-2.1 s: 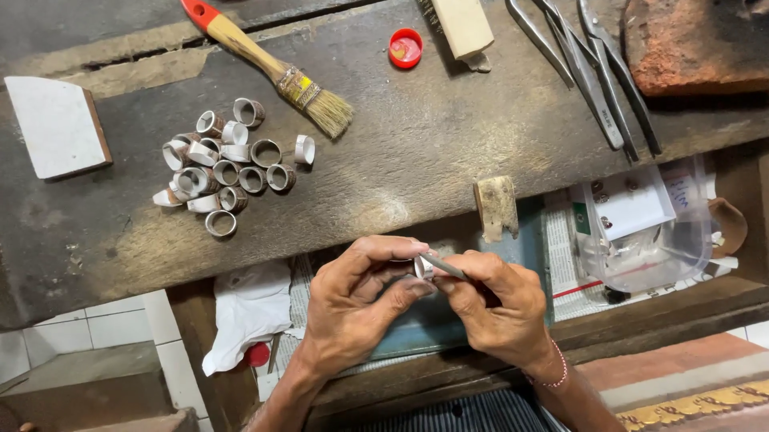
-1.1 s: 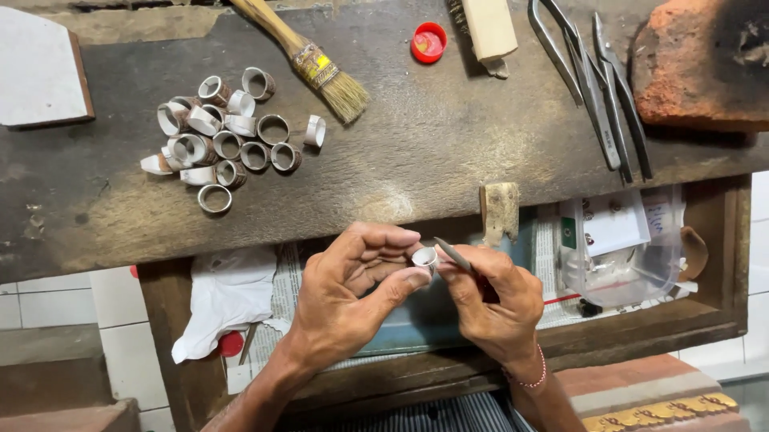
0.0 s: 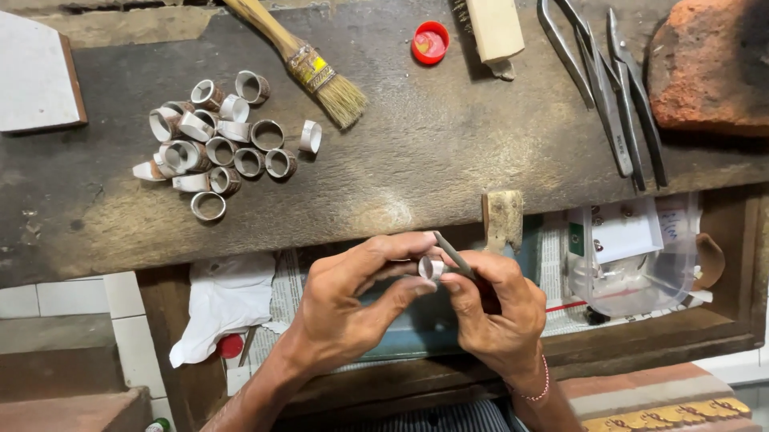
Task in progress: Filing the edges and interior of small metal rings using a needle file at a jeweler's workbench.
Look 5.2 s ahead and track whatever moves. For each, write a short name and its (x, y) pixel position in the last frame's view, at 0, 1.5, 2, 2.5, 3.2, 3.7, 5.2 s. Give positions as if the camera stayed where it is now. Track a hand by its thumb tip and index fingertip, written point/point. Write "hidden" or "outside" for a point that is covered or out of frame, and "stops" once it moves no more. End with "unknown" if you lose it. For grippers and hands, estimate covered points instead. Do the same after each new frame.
small silver ring: (431, 268) (424, 266) (446, 241) (516, 180) (502, 182) (498, 187) (534, 177)
steel needle file: (455, 256) (435, 263) (482, 258) (523, 218) (518, 219) (512, 219) (523, 209)
left hand: (426, 286)/(429, 242) (429, 283)/(431, 265) (451, 265)/(445, 224) (511, 186)/(530, 173) (504, 193)/(506, 173) (503, 195)/(505, 183) (538, 191)/(537, 171)
right hand: (450, 281)/(457, 258) (445, 281)/(449, 266) (499, 288)/(498, 258) (539, 268)/(549, 232) (557, 261)/(544, 232) (586, 262)/(544, 229) (571, 255)/(546, 221)

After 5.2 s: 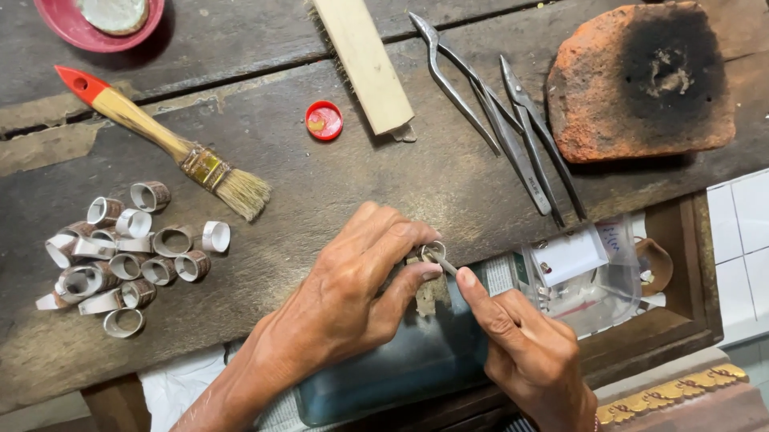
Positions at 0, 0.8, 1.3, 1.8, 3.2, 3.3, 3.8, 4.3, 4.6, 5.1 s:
right hand: (499, 304)/(465, 278) (508, 292)/(468, 265) (513, 298)/(481, 270) (517, 292)/(482, 270) (514, 292)/(474, 269) (503, 283)/(463, 260) (503, 293)/(471, 269) (494, 310)/(471, 277) (496, 300)/(469, 272) (498, 305)/(469, 275)

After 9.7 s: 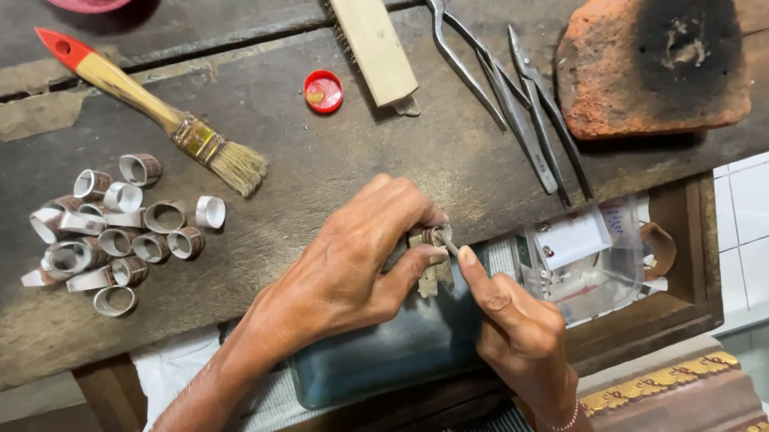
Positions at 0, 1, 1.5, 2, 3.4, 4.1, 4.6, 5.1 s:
right hand: (496, 286)/(467, 254) (481, 280)/(464, 249) (499, 292)/(471, 261) (486, 286)/(464, 254) (498, 288)/(475, 261) (489, 281)/(470, 255) (478, 282)/(464, 248) (496, 278)/(468, 254)

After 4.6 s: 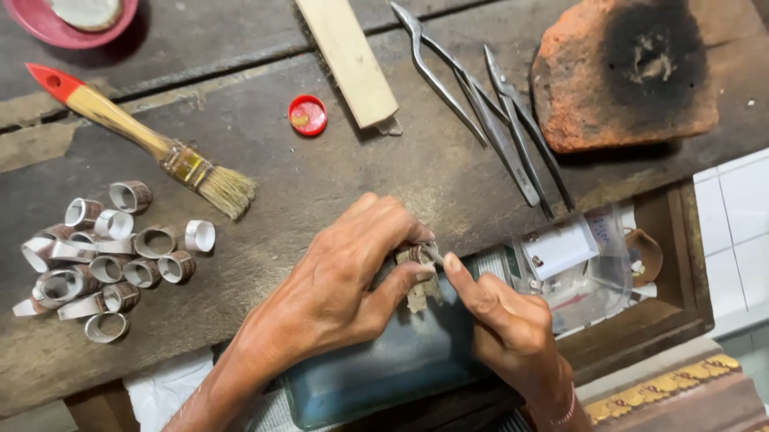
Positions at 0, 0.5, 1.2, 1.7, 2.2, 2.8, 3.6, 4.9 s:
small silver ring: (424, 253) (424, 251) (424, 252) (422, 252) (423, 253) (423, 252) (425, 257) (373, 350)
left hand: (423, 264)/(417, 251) (425, 265)/(415, 248) (425, 266)/(411, 253) (422, 265)/(413, 252) (423, 265)/(415, 251) (424, 265)/(415, 248) (426, 271)/(415, 256) (380, 372)/(390, 335)
right hand: (469, 294)/(452, 262) (486, 290)/(457, 267) (476, 285)/(451, 255) (477, 303)/(456, 274) (468, 301)/(448, 267) (469, 294)/(449, 262) (454, 286)/(464, 250) (461, 281)/(462, 256)

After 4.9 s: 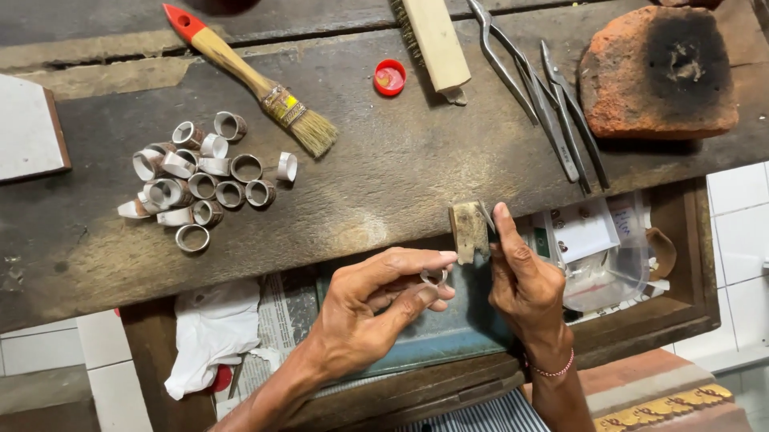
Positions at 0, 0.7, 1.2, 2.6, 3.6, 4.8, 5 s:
small silver ring: (434, 276) (431, 287) (427, 282) (434, 280) (438, 279) (414, 237) (445, 212)
steel needle file: (488, 217) (488, 216) (487, 215) (487, 215) (486, 215) (463, 237) (477, 228)
left hand: (438, 296)/(450, 264) (436, 312)/(437, 277) (433, 305)/(443, 262) (442, 301)/(436, 293) (440, 303)/(436, 268) (401, 248)/(413, 226) (438, 224)/(447, 204)
right hand: (498, 247)/(504, 219) (498, 244)/(504, 215) (500, 245)/(503, 217) (496, 245)/(504, 215) (493, 246)/(505, 215) (488, 272)/(483, 245) (501, 268)/(502, 239)

